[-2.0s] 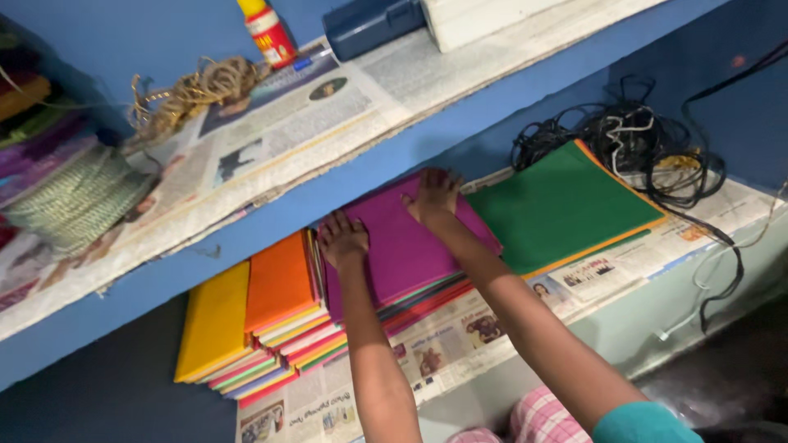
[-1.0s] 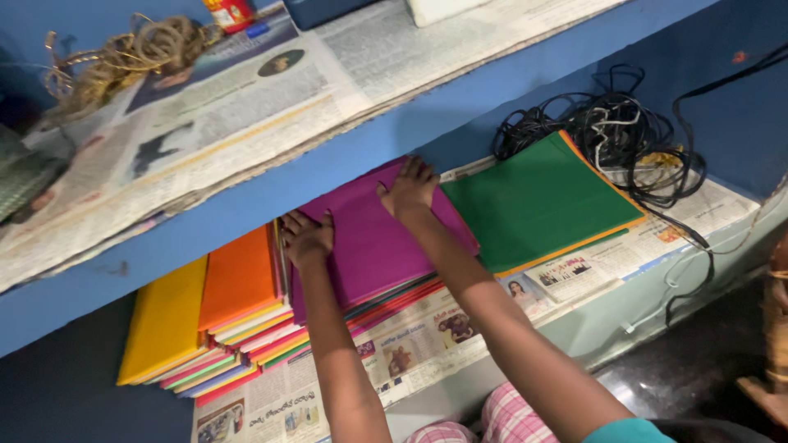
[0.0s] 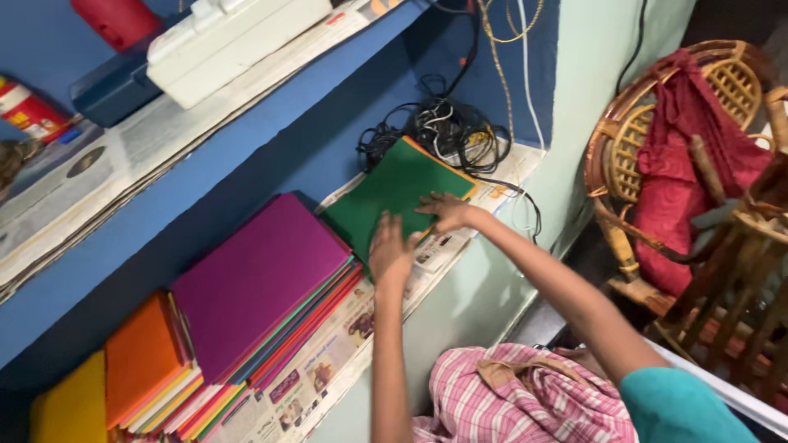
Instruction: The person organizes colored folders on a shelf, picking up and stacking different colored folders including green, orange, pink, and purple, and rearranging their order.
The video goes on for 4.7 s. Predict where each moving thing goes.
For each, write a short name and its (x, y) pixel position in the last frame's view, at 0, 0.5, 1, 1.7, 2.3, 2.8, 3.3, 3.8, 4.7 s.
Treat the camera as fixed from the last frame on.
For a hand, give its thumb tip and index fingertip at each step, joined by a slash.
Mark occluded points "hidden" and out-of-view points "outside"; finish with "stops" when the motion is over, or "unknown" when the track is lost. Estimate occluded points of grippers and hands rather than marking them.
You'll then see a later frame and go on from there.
green folder: (396, 197) (402, 192) (402, 184) (417, 183) (456, 228) (314, 309) (236, 252) (262, 260) (272, 255)
left hand: (420, 238)/(400, 221) (410, 249)/(395, 236) (399, 256)/(384, 239) (402, 248)/(397, 236) (386, 267)/(379, 266) (215, 333)/(216, 309) (214, 330)/(217, 327) (229, 349)/(231, 344) (284, 312)/(283, 294)
right hand: (433, 237)/(415, 210) (430, 238)/(423, 210) (432, 229)/(427, 208) (455, 205)/(443, 193) (490, 193)/(474, 185) (362, 212)/(362, 201) (314, 236)/(305, 232) (353, 240)/(332, 239) (359, 254)/(343, 246)

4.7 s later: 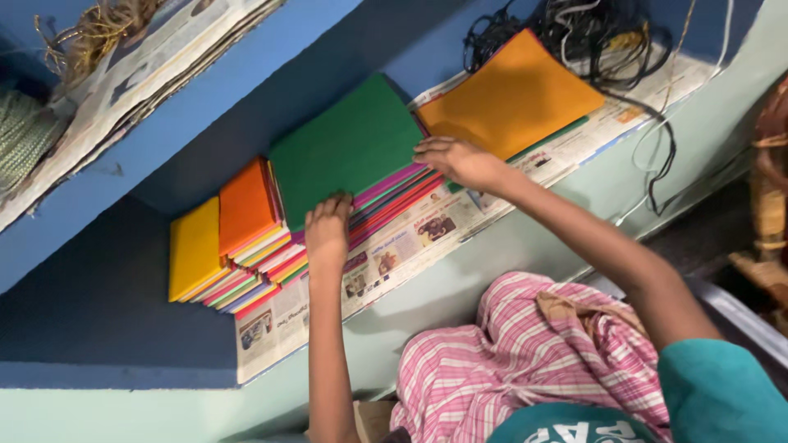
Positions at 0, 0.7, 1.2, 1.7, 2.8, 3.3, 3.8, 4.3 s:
green folder: (345, 148) (345, 146) (338, 141) (329, 136) (336, 179) (351, 316) (325, 158) (332, 150)
left hand: (347, 210)/(348, 194) (304, 223)/(309, 211) (306, 209)/(304, 187) (302, 195)/(298, 176) (289, 224)/(294, 217) (242, 256)/(246, 239) (293, 221)/(294, 214) (284, 212)/(288, 206)
right hand: (430, 171)/(416, 159) (412, 165)/(393, 157) (426, 173)/(406, 155) (416, 143)/(402, 122) (429, 167)/(422, 160) (415, 156)/(398, 147) (411, 160)/(395, 149) (419, 141)/(404, 135)

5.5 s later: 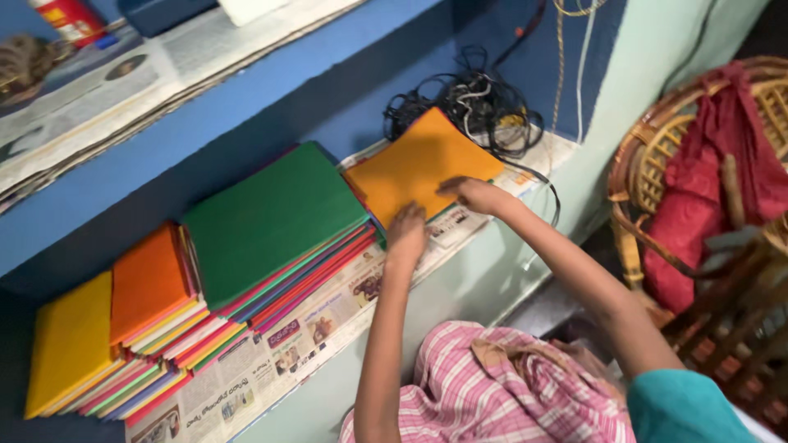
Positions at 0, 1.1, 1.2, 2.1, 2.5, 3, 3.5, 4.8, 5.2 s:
yellow-orange folder: (421, 165) (429, 176) (435, 178) (259, 179) (285, 210) (223, 202) (435, 400) (293, 293) (260, 311)
left hand: (427, 224)/(420, 207) (401, 233)/(405, 219) (396, 245)/(406, 226) (165, 284)/(159, 273) (212, 293)/(215, 284) (130, 257)/(127, 248) (211, 420)/(202, 411) (233, 405)/(240, 372) (162, 293)/(161, 276)
right hand: (462, 204)/(440, 193) (483, 189)/(466, 182) (492, 195)/(473, 187) (318, 175)/(303, 164) (357, 221)/(342, 214) (297, 162)/(277, 154) (439, 277)/(424, 274) (429, 270)/(401, 265) (354, 172)/(339, 164)

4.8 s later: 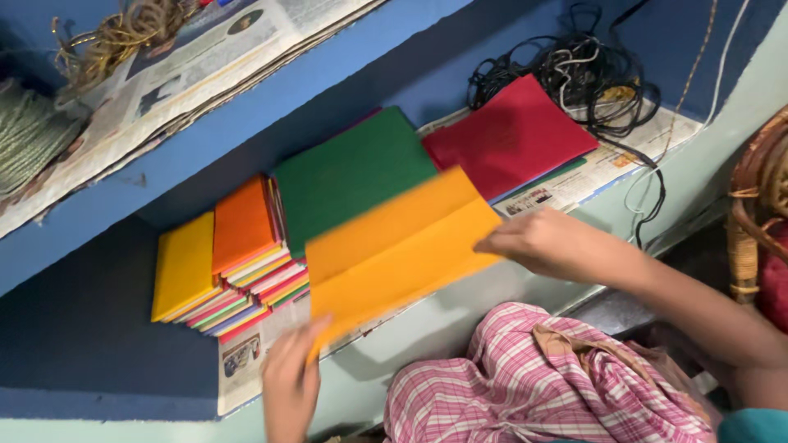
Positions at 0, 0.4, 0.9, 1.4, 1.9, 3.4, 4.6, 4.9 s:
yellow-orange folder: (396, 252) (396, 247) (344, 170) (357, 169) (349, 174) (367, 195) (312, 182) (312, 182)
left hand: (308, 343)/(317, 315) (258, 235)/(258, 219) (285, 230)/(286, 215) (301, 245)/(307, 225) (410, 198)/(399, 178) (300, 187)/(295, 184) (368, 252)/(347, 239) (369, 242)/(344, 231)
right hand: (509, 247)/(479, 238) (445, 136)/(430, 126) (417, 166)/(398, 158) (439, 183)/(415, 172) (437, 149)/(432, 140) (388, 127)/(393, 112) (427, 208)/(447, 188) (436, 200)/(455, 190)

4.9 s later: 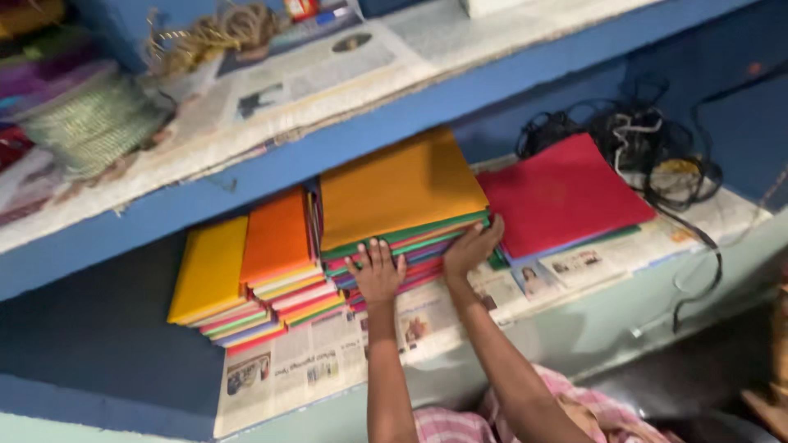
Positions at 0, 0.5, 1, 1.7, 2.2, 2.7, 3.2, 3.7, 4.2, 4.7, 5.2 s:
yellow-orange folder: (399, 191) (399, 191) (422, 204) (426, 186) (422, 187) (420, 197) stops
left hand: (402, 257)/(379, 243) (409, 246)/(384, 234) (364, 260)/(363, 249) (351, 251)/(349, 236) (349, 256)/(348, 236) (381, 193)/(376, 180) (369, 210)/(345, 197) (370, 175)/(355, 175) (351, 177)/(331, 170) (381, 292)/(365, 275) (536, 235)/(530, 218)
right hand: (480, 227)/(499, 221) (488, 220)/(498, 210) (494, 221)/(489, 214) (497, 217)/(469, 197) (486, 211)/(468, 195) (389, 194)/(380, 177) (430, 183)/(446, 155) (389, 179)/(391, 162) (416, 151)/(431, 128) (551, 212)/(553, 179) (569, 237)/(570, 208)

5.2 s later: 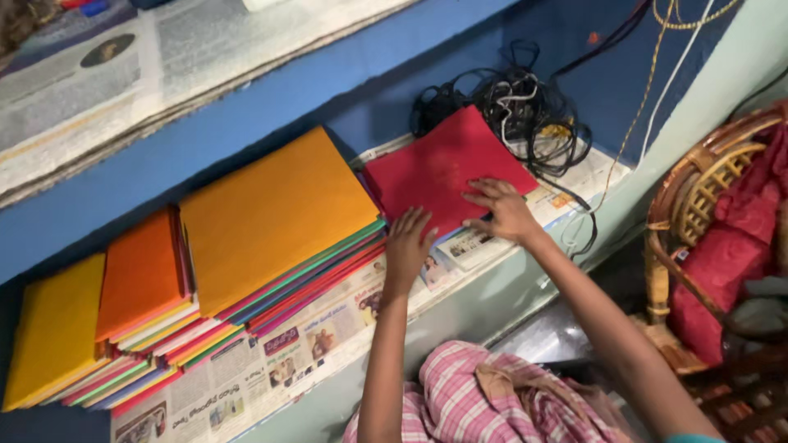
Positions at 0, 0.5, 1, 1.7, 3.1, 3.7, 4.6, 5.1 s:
red folder: (446, 172) (451, 160) (454, 207) (473, 405) (272, 196) (281, 206) stops
left hand: (435, 227)/(427, 210) (425, 238)/(429, 210) (408, 258)/(418, 237) (395, 413)/(398, 400) (203, 300)/(205, 296) (193, 320)/(176, 295) (207, 213)/(172, 216) (251, 191)/(220, 185)
right hand: (467, 224)/(465, 194) (477, 213)/(477, 191) (512, 238)/(489, 216) (645, 432)/(576, 386) (366, 201)/(346, 191) (396, 192)/(376, 162) (297, 159)/(310, 135) (290, 172)/(299, 143)

